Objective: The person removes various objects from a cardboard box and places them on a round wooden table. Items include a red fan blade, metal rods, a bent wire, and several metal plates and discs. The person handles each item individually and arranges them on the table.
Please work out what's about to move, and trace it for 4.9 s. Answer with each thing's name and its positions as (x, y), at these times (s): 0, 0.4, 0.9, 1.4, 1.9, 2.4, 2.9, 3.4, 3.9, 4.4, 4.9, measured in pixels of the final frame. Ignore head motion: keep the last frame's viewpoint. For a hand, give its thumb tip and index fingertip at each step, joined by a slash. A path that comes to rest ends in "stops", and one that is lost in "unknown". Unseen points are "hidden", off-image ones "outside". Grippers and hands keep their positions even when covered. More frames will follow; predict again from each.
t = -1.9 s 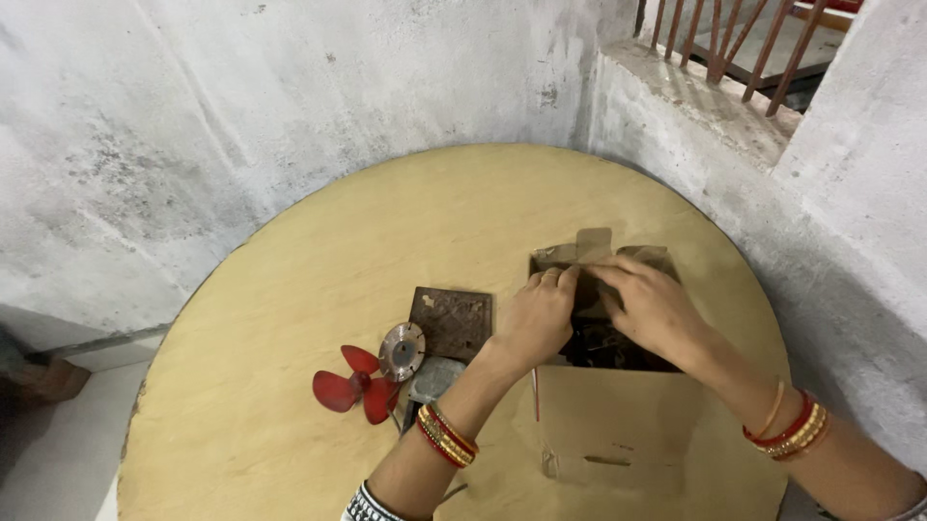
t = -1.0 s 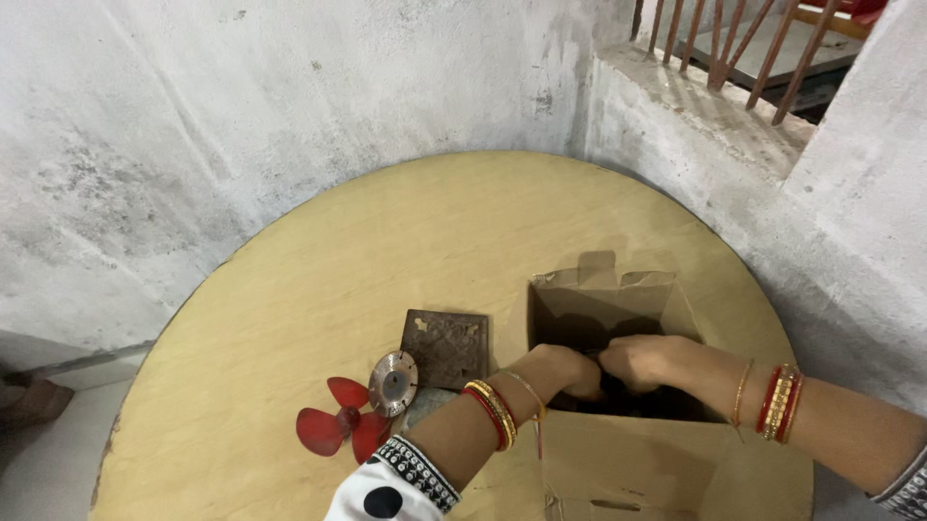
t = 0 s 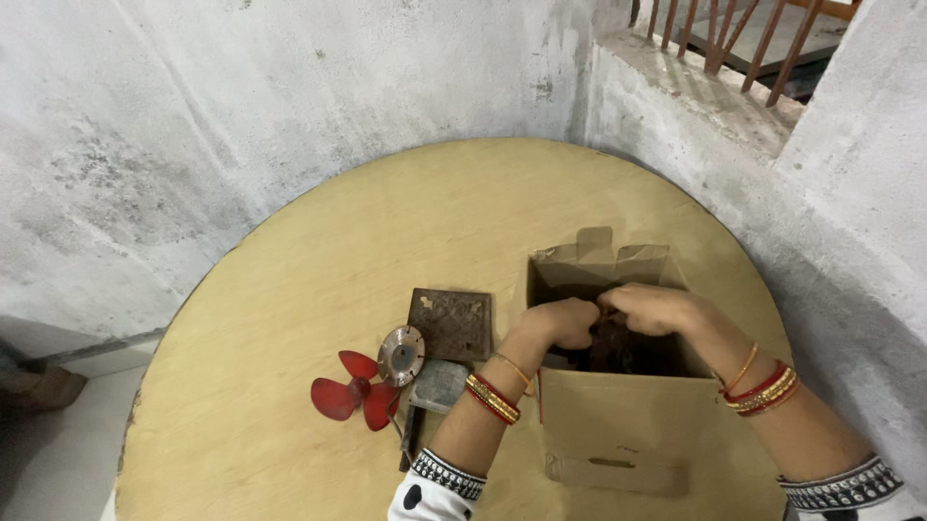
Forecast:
rusty slotted cutting disc: (610, 336) (610, 301) (605, 286) (590, 287) (533, 302) (420, 376) (410, 409) (407, 425) (407, 439) (406, 445) (390, 445)
left hand: (582, 338)/(587, 332) (598, 312)/(586, 281) (578, 274)/(584, 238) (571, 271)/(574, 232) (485, 302)/(495, 268) (383, 372)/(397, 337) (372, 409)/(386, 372) (373, 423)/(384, 388) (373, 431)/(384, 395) (398, 426)/(395, 399) (436, 416)/(429, 379)
right hand: (632, 316)/(606, 309) (615, 276)/(604, 266) (617, 257)/(609, 240) (634, 267)/(624, 250) (595, 293)/(584, 268) (471, 362)/(462, 343) (461, 382)/(455, 368) (454, 398)/(450, 386) (451, 410)/(445, 395) (452, 408)/(444, 394) (468, 409)/(457, 386)

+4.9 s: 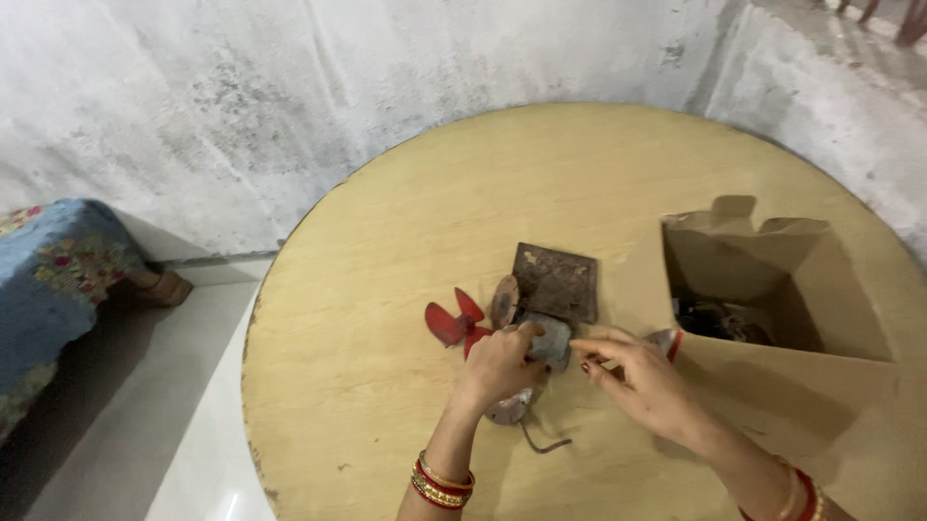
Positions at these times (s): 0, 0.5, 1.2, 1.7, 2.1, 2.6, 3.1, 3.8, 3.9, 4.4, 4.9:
long black plastic piece: hidden hidden hidden hidden hidden hidden hidden (742, 233) (745, 229) (764, 215) (678, 283)
left hand: (541, 369)/(535, 333) (660, 303)/(659, 276) (677, 333)/(674, 326) (671, 335)/(673, 330) (687, 323)/(684, 294) (683, 327)/(683, 316) (685, 326)/(685, 314) (721, 264)/(714, 214) (731, 259)/(720, 211) (737, 239)/(757, 186) (644, 275)/(660, 239)
right hand: (586, 366)/(572, 342) (723, 291)/(709, 268) (710, 348)/(703, 340) (704, 344)/(691, 329) (707, 341)/(709, 337) (718, 347)/(721, 339) (721, 341)/(719, 334) (737, 249)/(735, 208) (743, 246)/(745, 207) (755, 238)/(771, 189) (670, 294)/(675, 254)

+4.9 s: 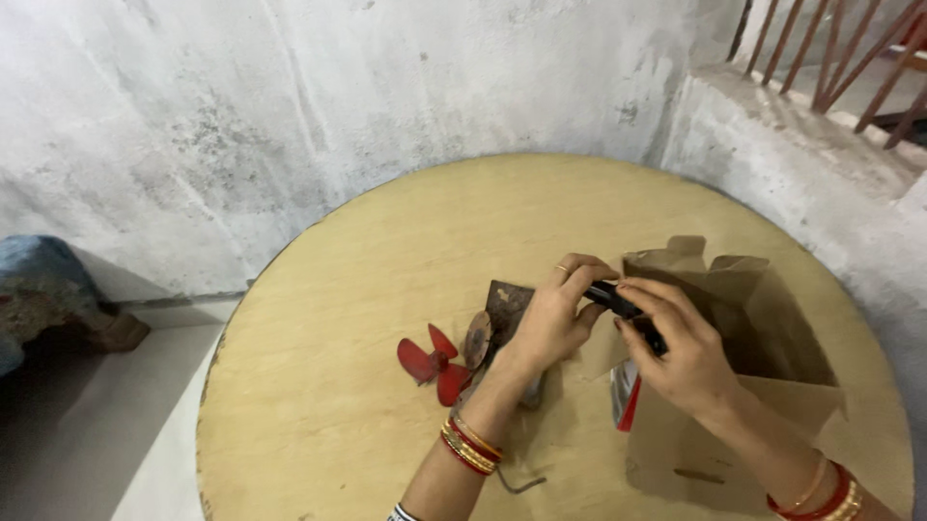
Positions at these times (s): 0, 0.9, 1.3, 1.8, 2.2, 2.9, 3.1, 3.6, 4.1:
long black plastic piece: (626, 313) (510, 407) stops
left hand: (599, 307)/(612, 274) (493, 382)/(514, 363) (543, 343)/(546, 327) (644, 302)/(648, 276) (646, 339)/(645, 333) (633, 367)/(635, 362) (632, 369)/(635, 364) (634, 364)/(640, 358) (638, 354)/(647, 348)
right hand: (622, 324)/(624, 287) (536, 419)/(529, 393) (576, 402)/(562, 378) (689, 319)/(678, 297) (689, 366)/(682, 361) (691, 373)/(682, 370) (687, 368)/(682, 368) (676, 356)/(678, 362) (681, 347)/(675, 342)

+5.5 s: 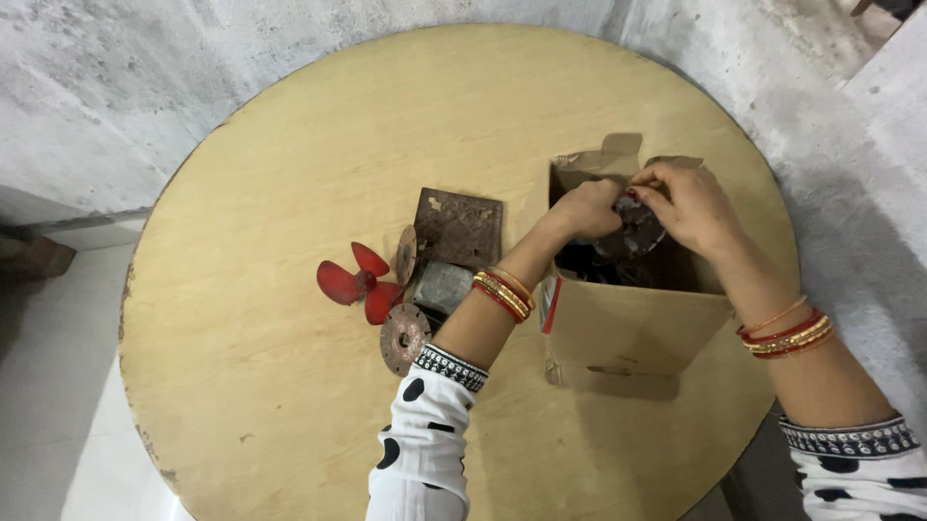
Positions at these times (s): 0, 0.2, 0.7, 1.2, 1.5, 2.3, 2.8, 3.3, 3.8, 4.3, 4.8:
dark mottled cutting disc: (632, 229) (626, 227) (630, 208) (568, 200) (474, 227) (433, 279) (440, 278) (444, 292) stops
left hand: (611, 216)/(617, 198) (608, 211)/(614, 196) (608, 197)/(616, 182) (555, 185)/(565, 165) (476, 205)/(484, 189) (431, 257)/(438, 240) (426, 259)/(440, 240) (447, 237)/(437, 224) (574, 190)/(578, 166) (581, 265)/(581, 257) (576, 263)/(578, 262)
right hand: (636, 192)/(637, 181) (641, 197)/(637, 190) (647, 182)/(646, 171) (603, 169)/(599, 148) (520, 195)/(515, 172) (478, 262)/(459, 234) (483, 265)/(460, 230) (497, 254)/(467, 218) (640, 216)/(634, 196) (624, 265)/(608, 256) (620, 264)/(616, 265)

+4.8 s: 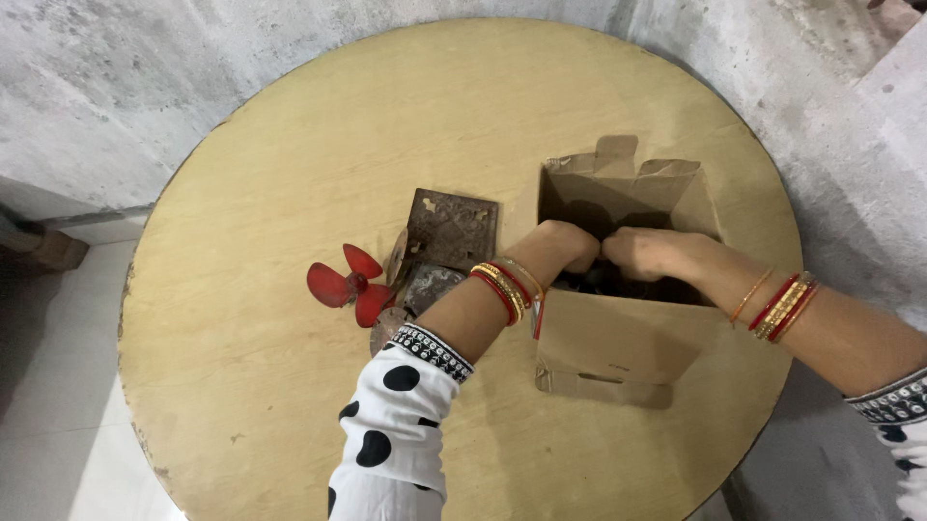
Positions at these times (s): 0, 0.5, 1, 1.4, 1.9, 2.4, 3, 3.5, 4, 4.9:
silver metal pipe clamp: hidden (612, 242) (619, 208) (634, 206) (549, 228) (445, 304) (456, 291) (467, 284) (479, 272) (452, 267)
left hand: (579, 266)/(581, 264) (600, 253)/(596, 245) (603, 219)/(611, 198) (606, 203)/(623, 189) (514, 220)/(548, 205) (437, 274)/(463, 265) (436, 267)/(463, 254) (453, 271)/(475, 258) (467, 270)/(484, 237) (560, 216)/(560, 164)
right hand: (624, 267)/(620, 268) (627, 253)/(616, 239) (633, 219)/(624, 203) (654, 220)/(646, 179) (573, 246)/(577, 192) (466, 311)/(468, 289) (481, 317)/(479, 302) (499, 308)/(485, 276) (492, 326)/(475, 292) (605, 238)/(601, 215)

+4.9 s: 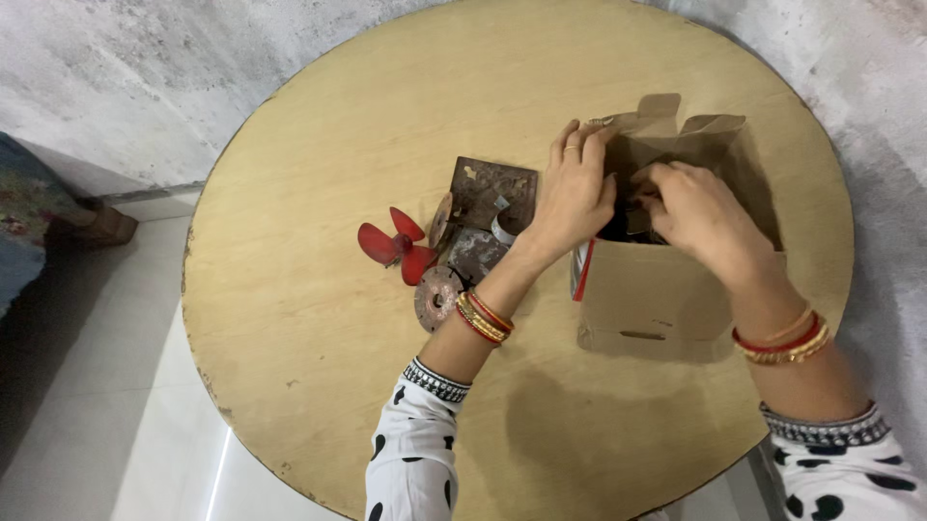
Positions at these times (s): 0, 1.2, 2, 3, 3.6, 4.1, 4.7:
small round gray motor: hidden hidden hidden (647, 180) (610, 195) (534, 236) (522, 288)
left hand: (605, 178)/(608, 125) (619, 204)/(618, 196) (623, 195)/(622, 189) (638, 161)/(648, 135) (592, 168)/(597, 155) (530, 211)/(528, 204) (519, 275)/(522, 261)
right hand: (649, 200)/(645, 178) (617, 241)/(613, 242) (615, 229)/(614, 233) (674, 178)/(670, 123) (628, 198)/(619, 148) (549, 260)/(548, 217) (535, 309)/(539, 267)

